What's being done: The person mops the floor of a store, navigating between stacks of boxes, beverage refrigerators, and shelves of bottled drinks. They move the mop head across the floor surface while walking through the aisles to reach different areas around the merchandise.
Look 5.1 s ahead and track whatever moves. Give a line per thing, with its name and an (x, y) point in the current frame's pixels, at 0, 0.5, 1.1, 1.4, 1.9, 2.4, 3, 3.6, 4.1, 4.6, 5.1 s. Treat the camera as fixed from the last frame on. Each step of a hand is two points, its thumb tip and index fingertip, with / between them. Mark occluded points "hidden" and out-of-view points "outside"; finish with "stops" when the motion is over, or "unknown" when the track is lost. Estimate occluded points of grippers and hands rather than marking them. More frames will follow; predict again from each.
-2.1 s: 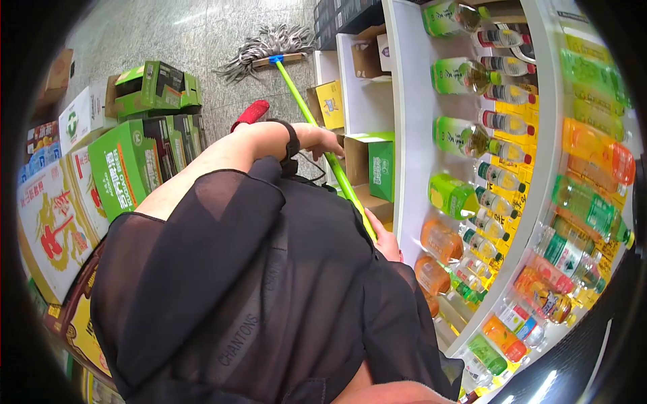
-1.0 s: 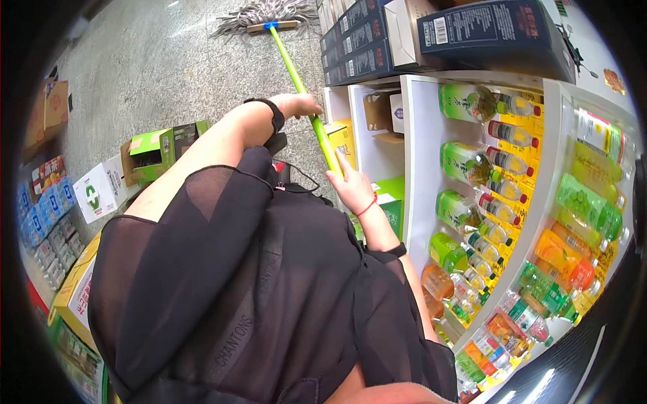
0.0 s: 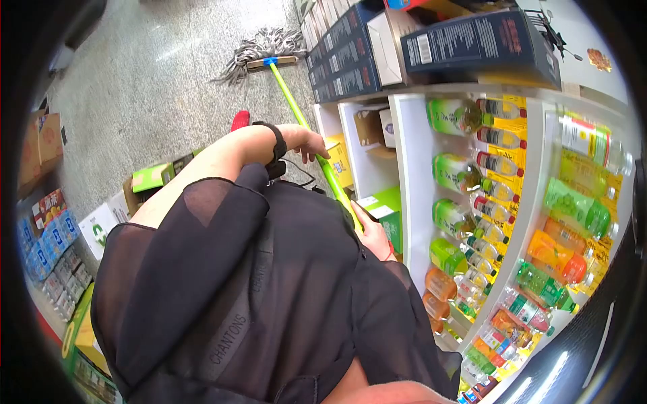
string mop with green handle: (288, 95) outside outside outside outside hidden hidden hidden outside outside outside
left hand: (328, 159)/(322, 155) (280, 40)/(271, 41) outside outside unknown
right hand: (350, 227)/(355, 201) (264, 56)/(275, 52) outside outside outside unknown

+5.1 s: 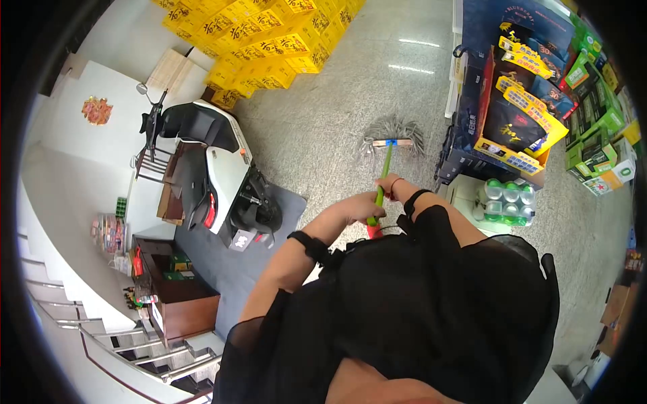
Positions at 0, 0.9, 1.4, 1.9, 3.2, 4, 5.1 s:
string mop with green handle: (387, 162) (375, 72) (379, 32) (366, 7) outside outside outside
left hand: (387, 214)/(385, 206) (372, 94)/(375, 92) (376, 37)/(377, 39) (363, 8)/(366, 10) outside outside outside
right hand: (374, 180)/(379, 188) (375, 108)/(373, 104) (377, 58)/(377, 59) (367, 27)/(366, 26) outside outside outside

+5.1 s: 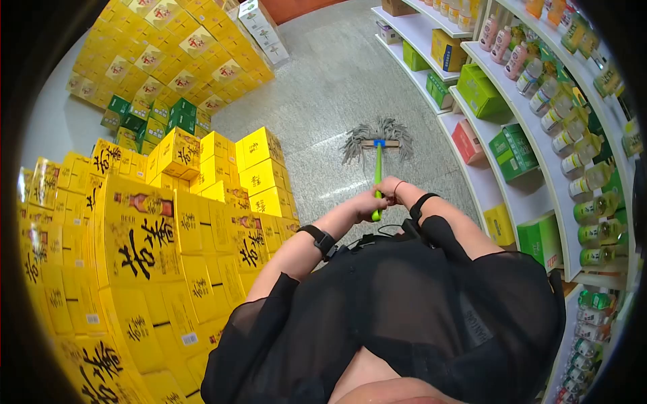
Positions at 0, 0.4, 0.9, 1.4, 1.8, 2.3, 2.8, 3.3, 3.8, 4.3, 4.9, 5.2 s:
string mop with green handle: (378, 163) (361, 102) (345, 52) (325, 26) (319, 13) outside outside outside outside outside outside outside
left hand: (387, 208)/(388, 204) (360, 135)/(363, 132) (343, 72)/(346, 71) (323, 36)/(325, 37) (313, 21)/(317, 22) outside/(310, 1) outside outside outside outside outside outside
right hand: (373, 189)/(375, 195) (353, 126)/(355, 133) (338, 73)/(340, 77) (321, 42)/(322, 45) (314, 26)/(315, 28) (309, 10)/(309, 12) (304, 0)/(303, 2) outside outside outside outside outside

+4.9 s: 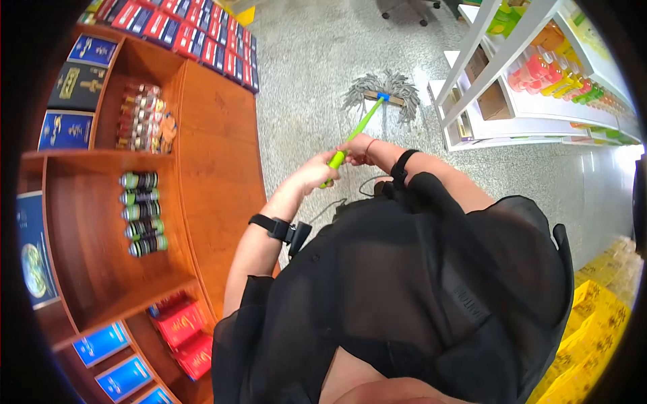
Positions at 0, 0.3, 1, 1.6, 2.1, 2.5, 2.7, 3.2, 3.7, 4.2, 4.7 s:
string mop with green handle: (368, 117) (366, 77) (384, 8) outside outside outside outside outside outside outside (554, 0)
left hand: (339, 177)/(342, 154) (329, 126)/(337, 110) (340, 22)/(351, 18) outside outside outside outside outside outside (538, 1)/(537, 0) (557, 12)/(553, 11)
right hand: (336, 147)/(337, 154) (333, 106)/(334, 112) (350, 24)/(349, 29) outside outside outside outside outside outside outside outside

